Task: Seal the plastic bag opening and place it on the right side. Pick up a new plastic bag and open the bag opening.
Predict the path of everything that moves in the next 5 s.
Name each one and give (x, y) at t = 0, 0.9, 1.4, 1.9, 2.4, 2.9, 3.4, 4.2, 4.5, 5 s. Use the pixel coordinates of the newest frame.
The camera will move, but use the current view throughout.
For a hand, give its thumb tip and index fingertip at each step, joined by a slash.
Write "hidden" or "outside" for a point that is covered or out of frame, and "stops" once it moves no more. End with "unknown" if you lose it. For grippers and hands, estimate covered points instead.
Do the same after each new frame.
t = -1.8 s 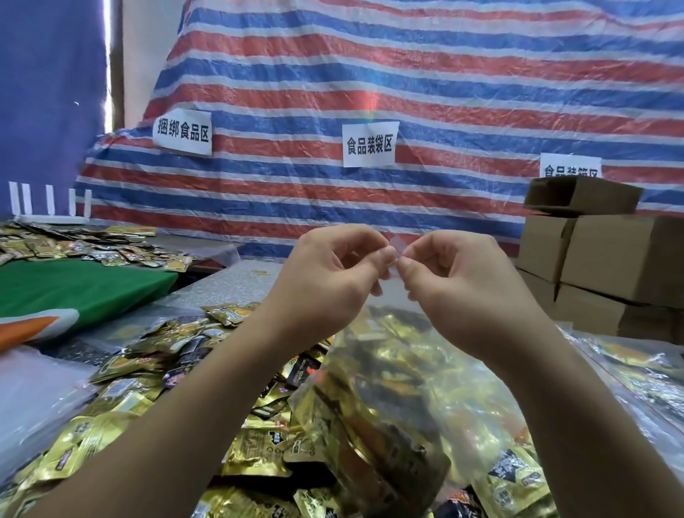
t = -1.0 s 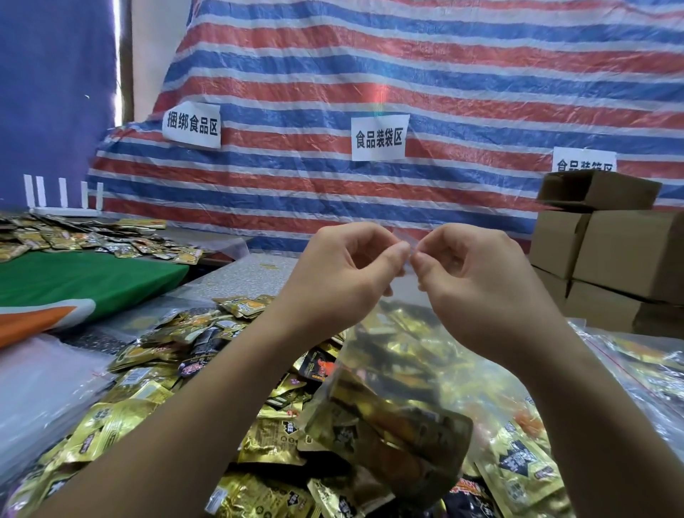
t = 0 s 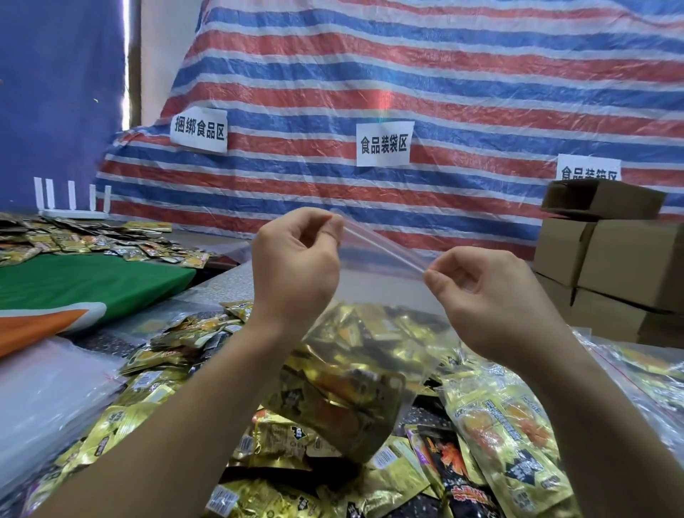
clear zip bag filled with gold packets: hidden (359, 350) (377, 342) hidden (394, 412) (442, 358) (559, 422) stops
left hand: (337, 213)/(348, 226) (318, 215)/(328, 232) (334, 215)/(346, 227) (333, 212)/(346, 225) (391, 266)/(400, 276) (374, 261)/(383, 275) (382, 267)/(391, 272) (402, 274)/(409, 291) (327, 303)/(333, 322) (131, 360)/(73, 357)
right hand: (422, 269)/(423, 284) (426, 280)/(427, 284) (433, 273)/(431, 284) (433, 272)/(438, 296) (342, 368)/(366, 336) (443, 318)/(437, 325) (554, 318)/(570, 285) (482, 335)/(499, 318) (416, 317)/(423, 312) (358, 331)/(356, 328)

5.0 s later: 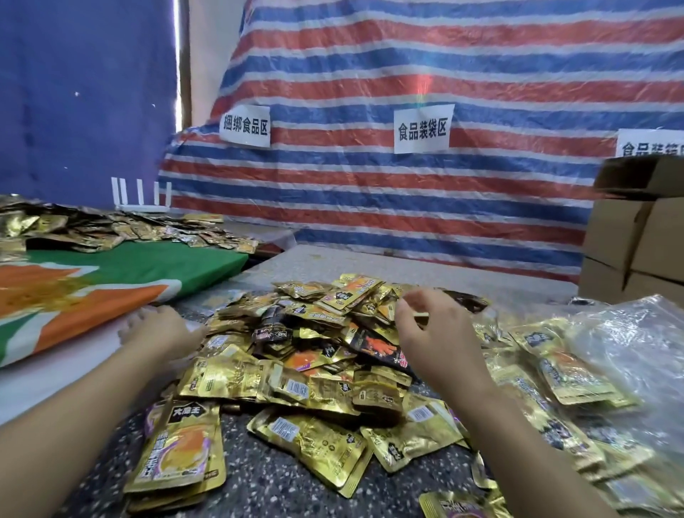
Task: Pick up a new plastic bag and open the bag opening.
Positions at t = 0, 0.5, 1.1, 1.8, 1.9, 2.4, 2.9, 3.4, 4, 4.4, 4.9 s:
clear zip bag: hidden hidden (283, 310) (397, 351) (406, 348) (421, 344) (421, 361) (437, 360) (431, 362) (423, 332) (441, 324)
left hand: (207, 325)/(163, 321) (196, 324)/(179, 336) (329, 271)/(332, 263) (431, 377)/(456, 334) (420, 378)/(449, 332) (415, 336)/(413, 357) (416, 337)/(412, 369) (413, 355)/(408, 386) (407, 345)/(401, 376) (375, 323)/(368, 358) (420, 339)/(400, 324)
right hand: (397, 299)/(395, 298) (402, 331)/(398, 336) (416, 331)/(403, 349) (443, 342)/(433, 355) (437, 346)/(425, 356) (419, 342)/(418, 358) (415, 346)/(409, 362) (413, 372)/(415, 389) (411, 355)/(410, 375) (466, 338)/(472, 363) (445, 337)/(457, 362)

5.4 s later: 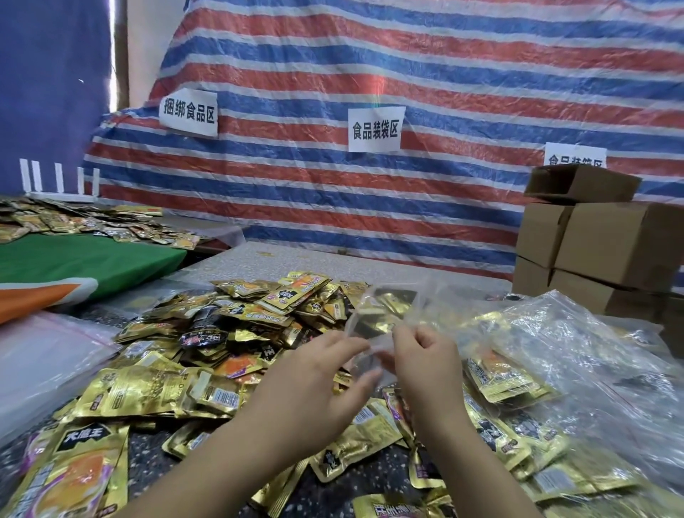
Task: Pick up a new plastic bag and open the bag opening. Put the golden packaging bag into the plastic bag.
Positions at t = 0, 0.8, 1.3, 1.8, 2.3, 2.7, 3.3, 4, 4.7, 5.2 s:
clear zip bag: (401, 318) (366, 311) (360, 304) (362, 296) (370, 298) (356, 328) (378, 343) (366, 396) (347, 378) (346, 312)
small gold snack packet: (314, 398) (314, 398) (311, 395) (327, 366) (333, 336) (375, 274) (352, 264) (351, 315) (346, 421) (346, 371)
left hand: (384, 373)/(379, 339) (280, 316)/(293, 322) (278, 311)/(292, 313) (276, 303)/(288, 304) (289, 332)/(307, 301) (292, 310)/(292, 314) (314, 316)/(309, 318) (321, 313)/(315, 308) (314, 295)/(316, 295) (324, 211)/(319, 220)
right hand: (391, 330)/(393, 362) (330, 385)/(323, 392) (312, 419)/(300, 382) (351, 351)/(334, 356) (378, 314)/(333, 331) (387, 296)/(381, 275) (362, 275)/(350, 236) (358, 324)/(332, 307) (358, 300)/(368, 307) (369, 229)/(386, 233)

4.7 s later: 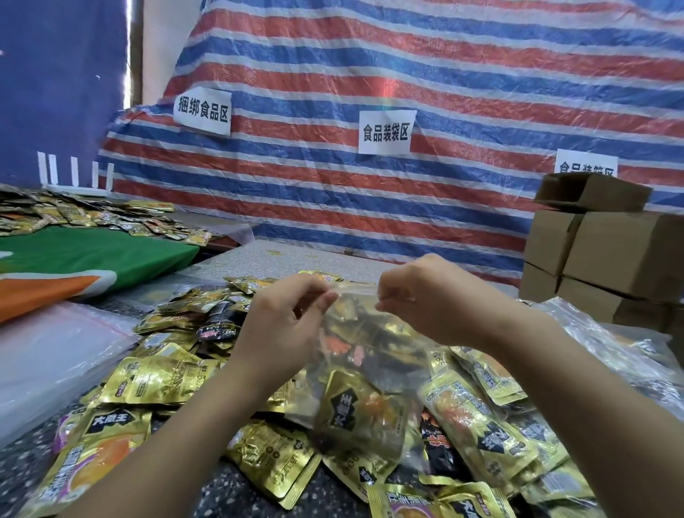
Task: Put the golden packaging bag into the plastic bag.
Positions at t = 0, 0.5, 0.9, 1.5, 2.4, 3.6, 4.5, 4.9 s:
clear zip bag: (363, 374) (364, 310) (352, 324) (364, 326) (351, 323) (354, 342) (355, 353) (357, 353)
small gold snack packet: (363, 414) (364, 366) (351, 390) (362, 382) (362, 381) (356, 384) stops
long gold snack packet: (278, 398) (278, 398) (278, 398) (259, 401) (244, 404) (377, 220) (372, 290) (378, 297)
left hand: (334, 294)/(335, 294) (346, 213)/(341, 222) (329, 254)/(330, 259) (324, 265)/(320, 267) (307, 266)/(306, 273) (325, 281)/(321, 283) (332, 294)/(338, 289) (337, 302)/(340, 295)
right hand: (375, 300)/(384, 307) (388, 232)/(404, 237) (352, 305)/(357, 316) (244, 406)/(245, 366) (248, 424)/(256, 394) (389, 218)/(372, 202) (367, 289)/(363, 288) (379, 299)/(371, 295)

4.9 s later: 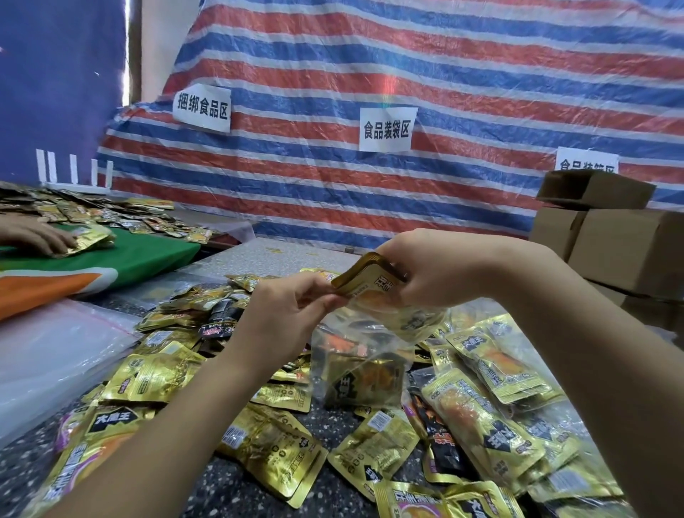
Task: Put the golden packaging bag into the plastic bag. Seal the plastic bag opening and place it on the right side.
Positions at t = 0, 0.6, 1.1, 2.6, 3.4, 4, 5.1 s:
clear zip bag: (363, 350) (371, 356) (373, 348) (412, 351) (408, 353) (410, 355) (405, 358)
long gold snack packet: (387, 294) (386, 314) (373, 331) (411, 390) (395, 389) stops
left hand: (343, 299)/(346, 292) (342, 291)/(346, 272) (336, 270)/(342, 256) (407, 237)/(404, 249) (392, 248)/(392, 261) (397, 249)/(394, 262) (406, 241)/(407, 261)
right hand: (385, 296)/(378, 292) (393, 305)/(391, 311) (359, 277)/(421, 300) (425, 236)/(432, 263) (413, 251)/(417, 268) stops

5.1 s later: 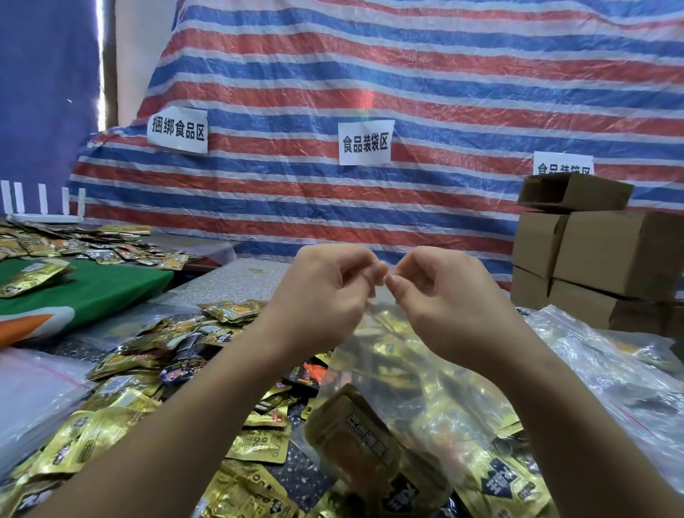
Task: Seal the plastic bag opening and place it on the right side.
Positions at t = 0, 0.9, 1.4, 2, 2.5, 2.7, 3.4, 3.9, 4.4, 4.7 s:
clear zip bag: (385, 401) (345, 348) (356, 373) (333, 342) (336, 332) (343, 346) (324, 392) (319, 411) (381, 355) (492, 313)
long gold snack packet: (374, 451) (321, 401) (334, 418) (309, 399) (308, 390) (322, 403) (324, 430) (321, 435) (373, 371) (484, 326)
left hand: (379, 265)/(381, 286) (337, 224)/(341, 253) (367, 241)/(368, 267) (293, 216)/(306, 236) (288, 211)/(302, 236) (301, 221)/(316, 236) (326, 289)/(330, 309) (329, 312)/(327, 336) (322, 278)/(327, 291) (340, 294)/(338, 298)
right hand: (383, 275)/(390, 292) (397, 271)/(409, 290) (392, 267)/(395, 282) (404, 273)/(409, 286) (414, 274)/(431, 293) (424, 274)/(432, 288) (299, 401)/(327, 316) (316, 409)/(323, 370) (386, 322)/(393, 330) (509, 268)/(519, 291)

